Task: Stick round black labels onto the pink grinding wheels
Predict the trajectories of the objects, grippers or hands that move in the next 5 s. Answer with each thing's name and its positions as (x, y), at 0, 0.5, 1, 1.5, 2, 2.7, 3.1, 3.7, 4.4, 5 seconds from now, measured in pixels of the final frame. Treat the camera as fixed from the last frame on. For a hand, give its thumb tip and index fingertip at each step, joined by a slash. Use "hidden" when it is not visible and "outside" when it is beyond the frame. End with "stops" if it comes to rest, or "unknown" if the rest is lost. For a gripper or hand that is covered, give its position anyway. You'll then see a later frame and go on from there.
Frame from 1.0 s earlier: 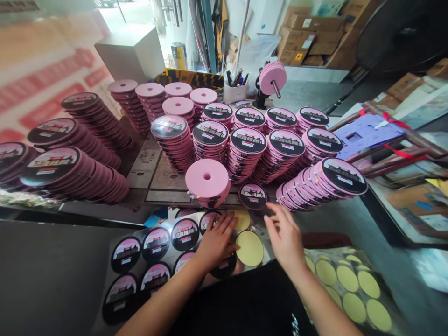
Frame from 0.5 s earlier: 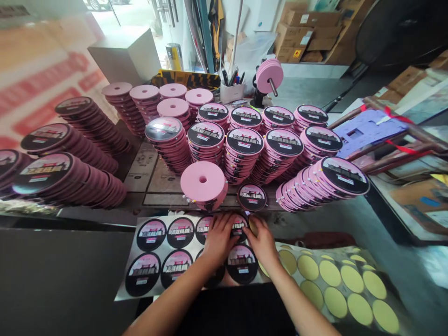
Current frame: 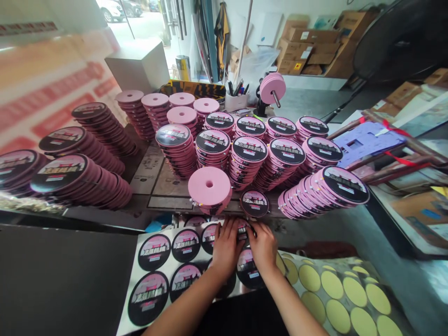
pink grinding wheel: (209, 185) (209, 185) (209, 185) (208, 191) (215, 211) (206, 204) (204, 207) (204, 207) (201, 207) (197, 200)
round black label: (242, 231) (241, 232) (240, 254) (205, 190) (208, 220) (200, 210) (200, 210) (201, 211) (198, 210) (195, 200)
left hand: (239, 239)/(240, 220) (237, 240)/(238, 220) (228, 229)/(234, 221) (188, 202)/(187, 183) (191, 233)/(189, 204) (188, 239)/(181, 198) (190, 229)/(179, 197) (189, 230)/(179, 197) (184, 229)/(173, 196) (182, 220)/(170, 192)
right hand: (250, 225)/(246, 222) (249, 226)/(246, 223) (254, 251)/(249, 253) (218, 180)/(222, 176) (223, 215)/(228, 207) (213, 203)/(219, 197) (212, 203)/(218, 197) (212, 205)/(219, 198) (212, 204)/(215, 199) (200, 190)/(211, 179)

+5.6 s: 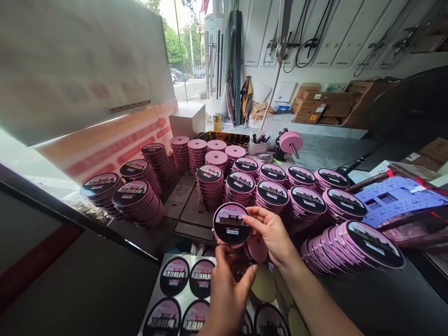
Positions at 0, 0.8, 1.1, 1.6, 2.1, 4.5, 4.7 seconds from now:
pink grinding wheel: (232, 225) (282, 245) stops
pink grinding wheel: (239, 261) (247, 304) (247, 288) (273, 275) (273, 278) (279, 300) (280, 297)
round black label: (232, 225) (282, 244) stops
round black label: (270, 323) (270, 323) (270, 323) (270, 323) (277, 326) (303, 295) (281, 289)
left hand: (252, 260)/(235, 249) (231, 315)/(230, 287) (236, 288)/(235, 278) (264, 273)/(261, 269) (263, 276)/(260, 270) (261, 283)/(258, 269) (269, 296)/(257, 264)
right hand: (242, 216)/(244, 211) (289, 237)/(290, 237) (295, 261)/(293, 254) (285, 312)/(285, 302) (288, 314)/(287, 315) (329, 295)/(322, 289) (302, 282)/(301, 277)

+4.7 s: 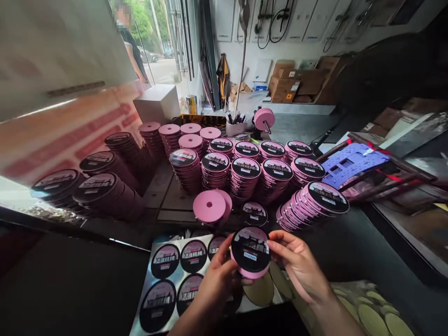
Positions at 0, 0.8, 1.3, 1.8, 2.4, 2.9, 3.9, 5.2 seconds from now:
pink grinding wheel: (251, 256) (244, 245) (245, 245) (244, 245) (243, 244) (246, 241) (256, 212) (256, 215)
round black label: (251, 249) (244, 245) (244, 246) (243, 246) (242, 245) (246, 241) (256, 211) (256, 214)
round black label: (218, 248) (218, 248) (218, 248) (218, 248) (218, 248) (218, 248) (218, 248) (246, 249)
long label backing sheet: (206, 278) (206, 278) (206, 278) (206, 278) (206, 278) (206, 278) (212, 273) (227, 268)
left hand: (243, 258)/(235, 235) (238, 267)/(225, 233) (239, 257)/(227, 233) (239, 256)/(227, 232) (238, 257)/(226, 232) (239, 255)/(226, 229) (246, 268)/(248, 243) (245, 250)/(245, 232)
right hand: (267, 239)/(269, 237) (259, 241)/(261, 239) (258, 241)/(262, 239) (258, 240)/(261, 239) (257, 240)/(260, 240) (259, 231)/(259, 226) (266, 211)/(269, 205) (256, 242)/(251, 243)

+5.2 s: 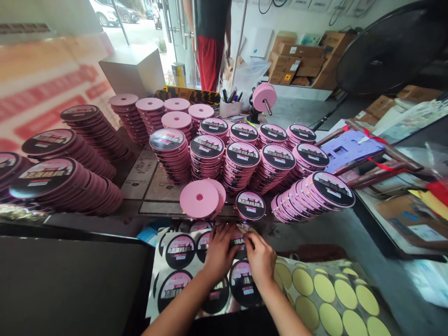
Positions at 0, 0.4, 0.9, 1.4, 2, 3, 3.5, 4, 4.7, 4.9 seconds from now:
pink grinding wheel: (199, 198) (199, 198) (194, 213) (209, 244) (213, 248) (216, 248) (253, 205) stops
round black label: (238, 245) (236, 251) (186, 213) (203, 254) (210, 255) (214, 250) (252, 205) stops
long label backing sheet: (217, 266) (212, 269) (207, 276) (207, 276) (207, 276) (207, 276) (218, 264) (222, 264) (221, 267) (221, 268)
left hand: (236, 244)/(236, 225) (207, 235)/(214, 228) (182, 220)/(181, 201) (196, 285)/(198, 223) (204, 284)/(202, 225) (210, 279)/(204, 229) (224, 253)/(228, 233) (252, 270)/(257, 244) (251, 268)/(255, 249) (251, 271)/(255, 249)
right hand: (247, 235)/(242, 235) (256, 237)/(255, 237) (210, 204)/(216, 199) (224, 239)/(229, 233) (227, 244)/(231, 238) (227, 241)/(229, 233) (262, 196)/(263, 196) (259, 261)/(257, 251) (253, 255)/(255, 260) (255, 260)/(254, 263)

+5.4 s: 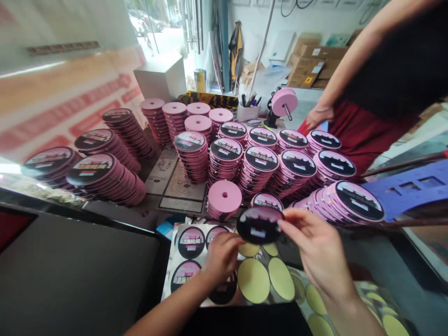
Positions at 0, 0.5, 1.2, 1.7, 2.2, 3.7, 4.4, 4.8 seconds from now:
pink grinding wheel: (225, 195) (220, 206) (227, 235) (229, 235) (228, 236) (269, 205) stops
round black label: (260, 225) (223, 203) (227, 237) (228, 237) (227, 238) (269, 204) stops
round black label: (217, 238) (217, 238) (217, 238) (217, 238) (217, 238) (217, 238) (248, 242) (248, 242)
long label backing sheet: (231, 262) (225, 269) (225, 269) (225, 269) (225, 269) (231, 257) (229, 266) (230, 265)
left hand: (237, 245)/(245, 242) (211, 212)/(207, 194) (218, 262)/(215, 214) (223, 257)/(215, 214) (223, 259)/(215, 215) unknown
right hand: (279, 225)/(281, 221) (237, 199)/(241, 195) (242, 230)/(246, 225) (242, 230)/(246, 225) (243, 231)/(246, 227) (252, 242)/(248, 230) (254, 233)/(251, 231) (255, 234)/(250, 232)

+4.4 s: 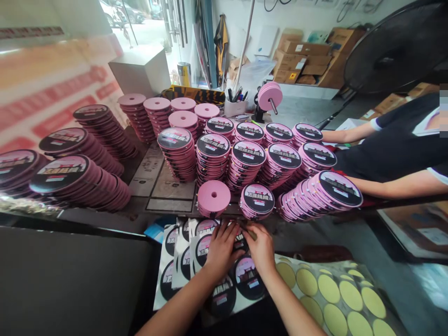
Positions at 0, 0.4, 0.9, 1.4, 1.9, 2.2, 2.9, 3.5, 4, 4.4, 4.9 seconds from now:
pink grinding wheel: (214, 195) (214, 195) (214, 195) (210, 202) (210, 219) (213, 230) (214, 231) (214, 230) (214, 229) (223, 231) (260, 198)
round black label: (239, 239) (239, 239) (234, 250) (207, 198) (208, 221) (212, 230) (214, 232) (215, 231) (214, 229) (223, 232) (260, 197)
long label backing sheet: (221, 265) (222, 264) (222, 270) (208, 272) (208, 272) (208, 272) (208, 272) (208, 272) (208, 272) (208, 272) (214, 266)
left hand: (240, 252)/(240, 226) (239, 251)/(240, 225) (234, 272)/(232, 228) (196, 208)/(196, 192) (197, 235)/(189, 208) (197, 253)/(196, 214) (203, 253)/(197, 213) (203, 251)/(196, 214) (204, 250)/(195, 214) (212, 242)/(203, 214) (215, 250)/(221, 234)
right hand: (244, 230)/(242, 228) (245, 230)/(241, 228) (245, 245)/(238, 248) (219, 193)/(225, 191) (219, 213)/(224, 209) (221, 224)/(227, 219) (223, 225)/(228, 222) (224, 226)/(228, 223) (222, 223)/(226, 223) (233, 221)/(237, 212) (270, 193)/(271, 190)

